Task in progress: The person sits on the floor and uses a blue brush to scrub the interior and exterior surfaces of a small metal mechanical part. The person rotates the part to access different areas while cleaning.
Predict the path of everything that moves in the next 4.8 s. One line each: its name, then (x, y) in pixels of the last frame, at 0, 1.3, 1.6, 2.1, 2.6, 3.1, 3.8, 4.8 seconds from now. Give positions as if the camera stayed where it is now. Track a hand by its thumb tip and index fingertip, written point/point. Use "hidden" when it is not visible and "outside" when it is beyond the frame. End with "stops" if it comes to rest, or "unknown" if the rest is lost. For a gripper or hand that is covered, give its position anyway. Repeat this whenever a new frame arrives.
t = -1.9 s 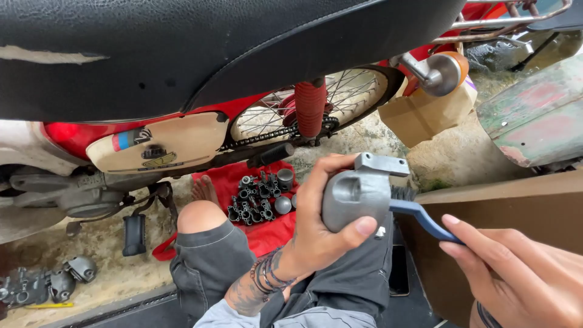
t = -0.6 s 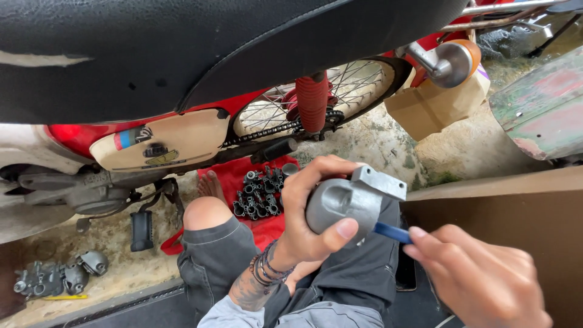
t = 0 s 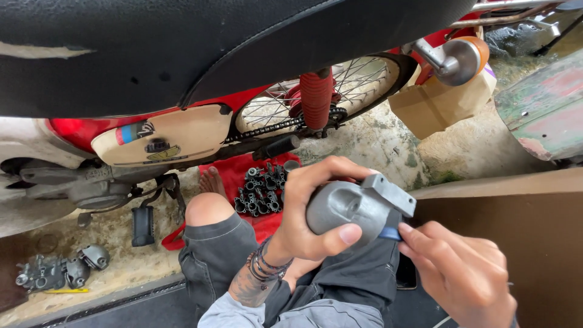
gray metal housing part: (353, 213) (372, 207) (350, 168) (351, 166) (344, 177) (361, 187) (356, 183) (344, 152)
blue brush: (393, 231) hidden (420, 206) (395, 199) (394, 215) (401, 205) (386, 221) (348, 192)
left hand: (359, 227)/(371, 178) (391, 234)/(395, 180) (357, 175)/(358, 138) (358, 171)/(358, 139) (355, 185)/(359, 150) (380, 199)/(380, 161) (373, 193)/(373, 158) (342, 140)/(352, 134)
right hand: (405, 242)/(409, 231) (379, 225)/(391, 241) (417, 214)/(400, 218) (407, 205)/(408, 202) (410, 221)/(417, 227) (404, 205)/(401, 206) (401, 225)/(407, 225) (353, 205)/(342, 216)

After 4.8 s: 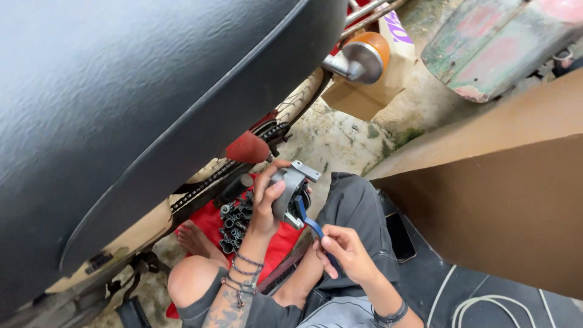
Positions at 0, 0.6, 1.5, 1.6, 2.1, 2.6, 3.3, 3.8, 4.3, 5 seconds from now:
gray metal housing part: (291, 192) (306, 185) (294, 183) (286, 180) (289, 183) (292, 182) (288, 184) (291, 184) (295, 187) (288, 186)
blue brush: (312, 225) (321, 213) (310, 221) (309, 225) (308, 222) (311, 213) (309, 216) (312, 212) (347, 196) (329, 213)
left hand: (284, 183)/(294, 168) (298, 177)/(306, 163) (276, 166)/(295, 158) (269, 163)/(286, 158) (274, 165)/(300, 163) (276, 171)/(304, 166) (277, 171)/(284, 157) (284, 172)/(287, 157) (279, 168)/(291, 157) (274, 169)/(280, 156)
right hand: (321, 238)/(316, 251) (325, 227)/(322, 240) (312, 234)/(311, 246) (312, 239)/(311, 255) (311, 237)/(307, 250) (318, 224)/(304, 234) (313, 228)/(314, 241) (315, 223)/(308, 238) (357, 204)/(340, 209) (337, 214)/(333, 237)

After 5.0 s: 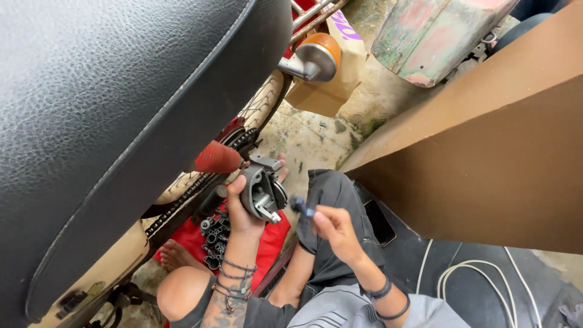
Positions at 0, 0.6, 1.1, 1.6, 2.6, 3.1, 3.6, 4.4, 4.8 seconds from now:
gray metal housing part: (262, 190) (263, 193) (264, 196) (263, 187) (287, 205) (266, 190) (267, 191) (255, 195) (256, 191)
blue brush: (306, 210) (292, 214) (282, 221) (280, 212) (297, 166) (309, 191) (293, 212) (288, 218) (281, 219)
left hand: (246, 176)/(250, 163) (243, 180)/(252, 165) (244, 182)/(266, 168) (242, 174)/(272, 163) (271, 185)/(310, 171) (245, 176)/(276, 157) (247, 179)/(275, 162) (235, 188)/(250, 172) (237, 184)/(248, 169)
right hand: (314, 211)/(314, 233) (299, 217)/(298, 240) (289, 224)/(291, 247) (289, 214)/(291, 240) (304, 184)/(303, 201) (318, 195)/(308, 215) (301, 214)/(311, 237) (296, 221)/(305, 245) (291, 222)/(295, 245)

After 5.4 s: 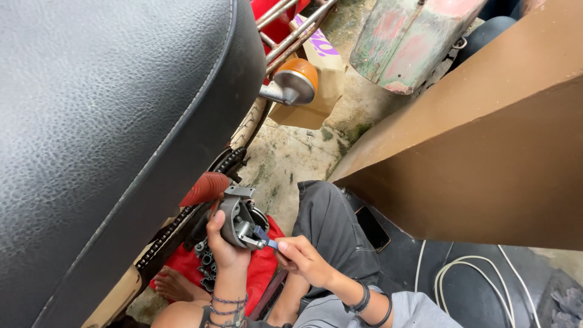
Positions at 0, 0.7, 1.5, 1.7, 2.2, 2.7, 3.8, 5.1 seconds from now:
gray metal housing part: (242, 219) (240, 223) (258, 228) (244, 227) (239, 229) (224, 236) (209, 250) (223, 244)
blue brush: (269, 241) (270, 249) (279, 241) (333, 251) (388, 267) (378, 253) (380, 257) (375, 262)
left hand: (220, 215)/(226, 194) (216, 215)/(238, 199) (242, 214)/(243, 198) (220, 213)/(232, 202) (215, 216)/(233, 203) (198, 224)/(218, 210) (178, 239)/(197, 224) (197, 228)/(215, 217)
right hand: (278, 242)/(290, 265) (278, 252)/(284, 277) (282, 245)/(281, 253) (319, 236)/(329, 252) (389, 263)/(387, 252) (381, 258)/(381, 240) (385, 253)/(378, 244) (381, 259)/(379, 244)

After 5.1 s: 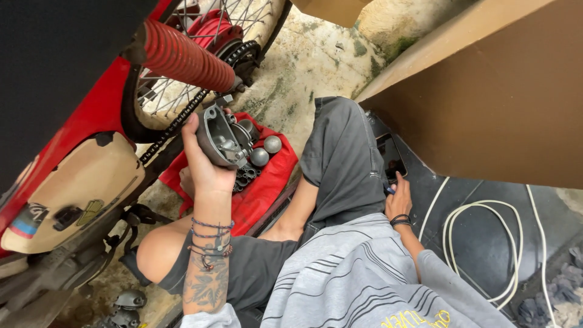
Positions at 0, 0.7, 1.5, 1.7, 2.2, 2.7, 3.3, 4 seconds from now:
gray metal housing part: (223, 137) (226, 137) (224, 136) (205, 135) (210, 127) (225, 127) (247, 125) (247, 123)
blue brush: (389, 189) (331, 132) (241, 145) (250, 162) (260, 158) (263, 153) (269, 128) (255, 130)
left hand: (191, 112)/(215, 107) (199, 114)/(221, 110) (185, 118)/(208, 109) (169, 116)/(193, 110) (174, 108)/(201, 100) (191, 106)/(220, 98) (220, 106)/(244, 100) (227, 106)/(240, 95)
right hand: (396, 186)/(397, 171) (320, 138)/(334, 117) (263, 154)/(247, 145) (274, 165)/(260, 162) (277, 167)/(268, 156) (271, 162)/(268, 159) (278, 139)/(275, 142) (266, 152)/(268, 155)

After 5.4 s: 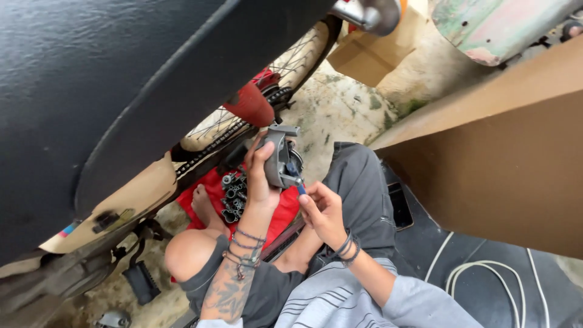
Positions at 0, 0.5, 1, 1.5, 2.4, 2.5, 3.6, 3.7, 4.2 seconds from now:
gray metal housing part: (282, 158) (289, 161) (269, 161) (263, 159) (266, 160) (270, 162) (270, 160) (264, 157) (266, 162)
blue brush: (299, 184) (314, 171) (324, 177) (300, 184) (303, 188) (302, 185) (299, 188) (290, 199) (293, 205)
left hand: (270, 143)/(268, 130) (287, 145)/(277, 130) (248, 141)/(267, 135) (242, 139)/(263, 134) (245, 141)/(268, 135) (250, 141)/(273, 137) (252, 148)/(263, 137) (248, 145)/(261, 133) (242, 150)/(263, 135)
right hand: (303, 195)/(300, 198) (325, 177)/(313, 183) (331, 179)/(322, 185) (311, 188)/(303, 198) (311, 191)/(311, 209) (308, 188)/(309, 206) (306, 193)/(302, 214) (297, 204)/(296, 225) (299, 209)/(299, 230)

